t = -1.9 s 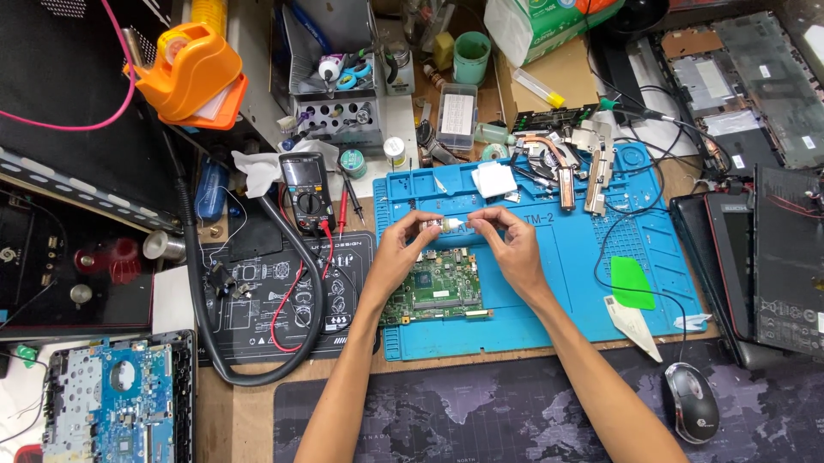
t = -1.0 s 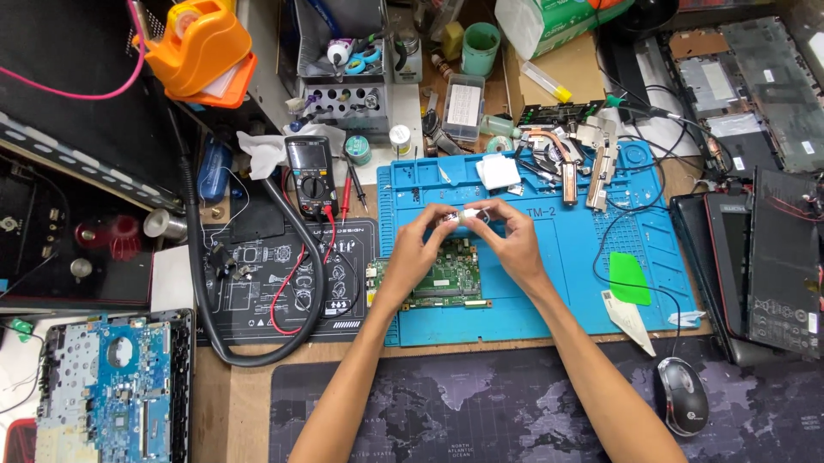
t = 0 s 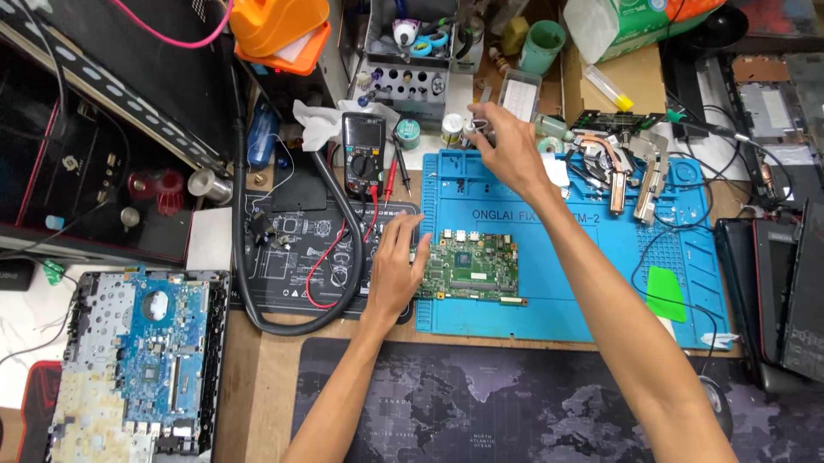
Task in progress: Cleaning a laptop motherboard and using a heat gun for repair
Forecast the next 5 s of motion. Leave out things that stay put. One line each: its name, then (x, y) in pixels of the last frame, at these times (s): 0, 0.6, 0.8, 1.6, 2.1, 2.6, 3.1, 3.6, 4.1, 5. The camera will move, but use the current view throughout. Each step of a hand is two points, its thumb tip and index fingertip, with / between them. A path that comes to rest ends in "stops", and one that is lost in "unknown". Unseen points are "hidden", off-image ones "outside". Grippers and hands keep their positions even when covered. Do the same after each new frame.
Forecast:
black board holder with colored knobs: (299, 190) (299, 190) (299, 190) (299, 190) (302, 191) (294, 207) (308, 239) (399, 250) (505, 264) (565, 247)
left hand: (430, 235)/(425, 216) (387, 233)/(401, 231) (348, 203)/(353, 197) (328, 202)/(290, 183) (330, 206)/(277, 184) (305, 226)/(274, 229) (280, 262)/(287, 265) (381, 299)/(368, 289) (481, 283)/(466, 240) (476, 305)/(493, 240)
right hand: (473, 138)/(469, 107) (398, 223)/(398, 226) (392, 253)/(373, 241) (365, 282)/(351, 263) (361, 289)/(349, 263) (354, 288)/(351, 266) (372, 267)/(361, 250) (462, 205)/(421, 217) (548, 252)/(538, 235) (615, 249)/(609, 237)

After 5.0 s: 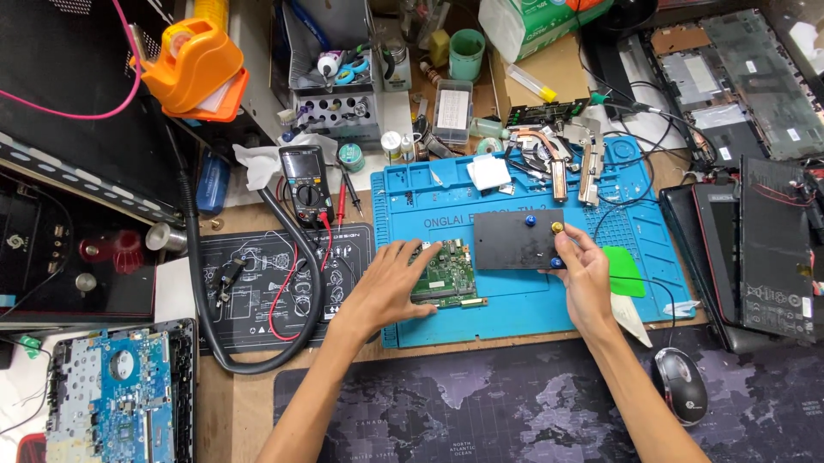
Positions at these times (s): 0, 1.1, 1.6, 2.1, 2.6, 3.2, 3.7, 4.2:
black board holder with colored knobs: (518, 240) (487, 254) (488, 255) (489, 257) (488, 257) (486, 257) (487, 257) (483, 246)
green laptop motherboard: (435, 275) (429, 270) (432, 268) (428, 270) stops
left hand: (433, 312)/(440, 245) (422, 310)/(423, 243) (423, 305)/(426, 241) (405, 249)/(412, 224) (370, 233)/(377, 223) (357, 235)/(356, 218) (350, 233)/(359, 236) (385, 243)/(385, 290)
right hand: (559, 235)/(555, 225) (496, 257)/(508, 227) (501, 257)/(509, 228) (501, 259)/(509, 228) (500, 257)/(507, 241) (499, 256)/(509, 249) (505, 250)/(506, 249) (465, 268)/(462, 271)

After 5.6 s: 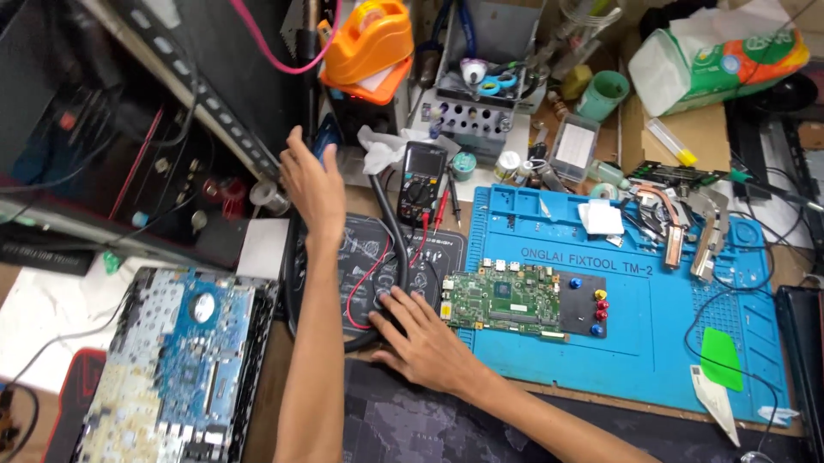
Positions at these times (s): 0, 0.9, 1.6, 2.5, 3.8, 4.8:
black heat gun with hose: (309, 71) (284, 69) (297, 120) (527, 332) (610, 313) (552, 259)
left hand: (329, 148)/(300, 130) (290, 121)/(279, 123) (292, 191)/(269, 193) (470, 334)/(501, 304) (581, 355)/(569, 296) (558, 238)/(538, 222)
right hand: (372, 357)/(372, 313) (375, 354)/(377, 315) (379, 383)/(392, 345) (490, 342)/(492, 290) (589, 295)/(578, 271) (623, 295)/(565, 297)

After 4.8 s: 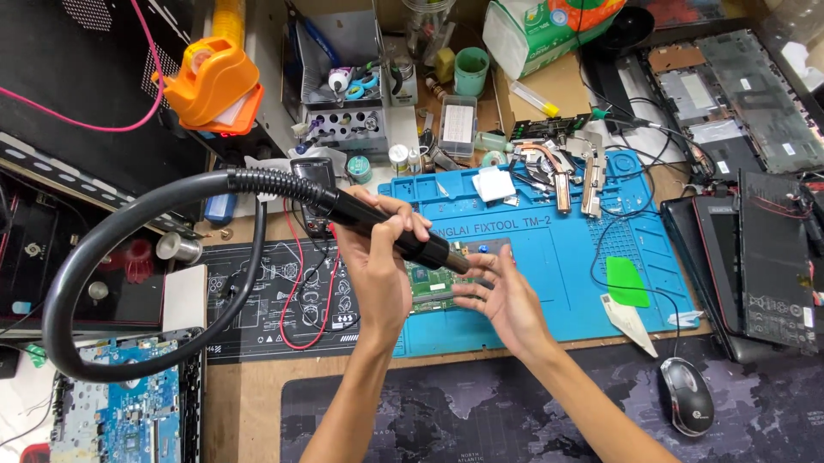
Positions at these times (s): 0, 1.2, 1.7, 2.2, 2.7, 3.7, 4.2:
black heat gun with hose: (393, 233) (320, 225) (342, 234) (399, 253) (393, 261) (338, 278) (355, 277)
metal tweezers: hidden hidden (411, 153) (497, 259) (536, 268) (497, 322) (495, 321)
left hand: (399, 212)/(375, 203) (316, 192)/(307, 208) (336, 195)/(327, 212) (406, 219)/(399, 235) (400, 227)/(390, 242) (333, 241)/(325, 257) (354, 240)/(346, 254)
right hand: (510, 246)/(468, 262) (356, 132)/(358, 128) (432, 130)/(426, 123) (495, 234)/(489, 193) (520, 257)/(518, 238) (479, 303)/(483, 302) (484, 305)/(482, 304)

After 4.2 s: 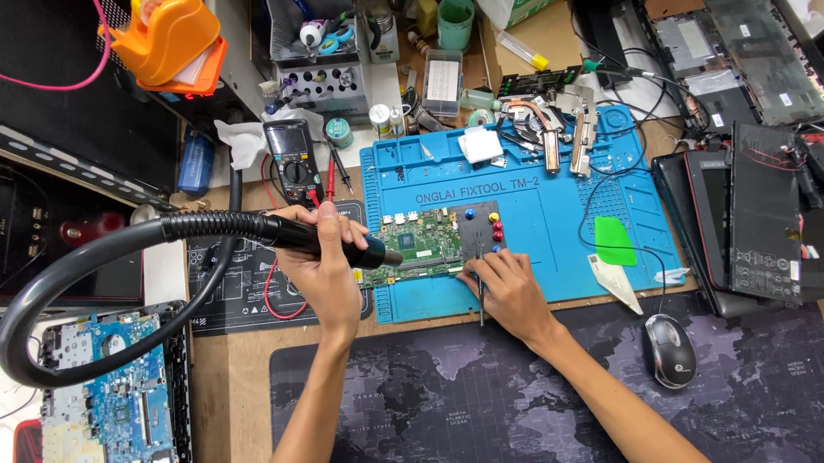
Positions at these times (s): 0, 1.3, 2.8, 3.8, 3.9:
black heat gun with hose: (328, 243) (402, 242) (410, 237) stops
metal tweezers: (480, 286) (537, 243) (531, 241) (523, 241) (523, 241)
left hand: (326, 203)/(318, 219) (386, 224)/(394, 221) (387, 219)/(396, 217) stops
right hand: (469, 270)/(467, 269) (529, 235)/(521, 218) (549, 242)/(521, 218) (552, 244)/(516, 223) (552, 244)/(514, 223)

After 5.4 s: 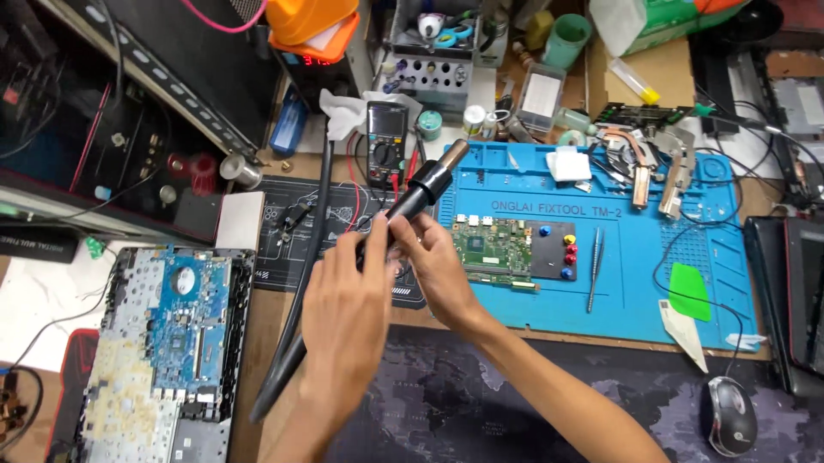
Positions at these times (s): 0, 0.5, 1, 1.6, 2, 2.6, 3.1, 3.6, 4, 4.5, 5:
black heat gun with hose: (409, 203) (340, 177) (252, 141) (247, 79) (250, 46) (261, 51) stops
metal tweezers: (595, 269) (595, 269) (595, 269) (595, 269) (595, 269) (595, 269) (595, 270) (603, 226) (502, 131) (464, 63) hidden
left hand: (393, 265)/(378, 217) (334, 232)/(298, 199) (249, 191)/(226, 180) (268, 125)/(249, 121) (267, 82)/(244, 62) (349, 163)/(353, 146) (417, 208)/(420, 197) (432, 198)/(438, 192) (421, 196)/(432, 194) stops
right hand: (393, 221)/(379, 221) (309, 332)/(286, 332) (375, 343)/(346, 351) (372, 329)/(363, 323) (366, 331)/(351, 310) (479, 253)/(472, 238) (591, 260)/(606, 243) (603, 234)/(605, 217) (510, 136)/(510, 126) (446, 85)/(453, 79) (455, 82)/(457, 57)

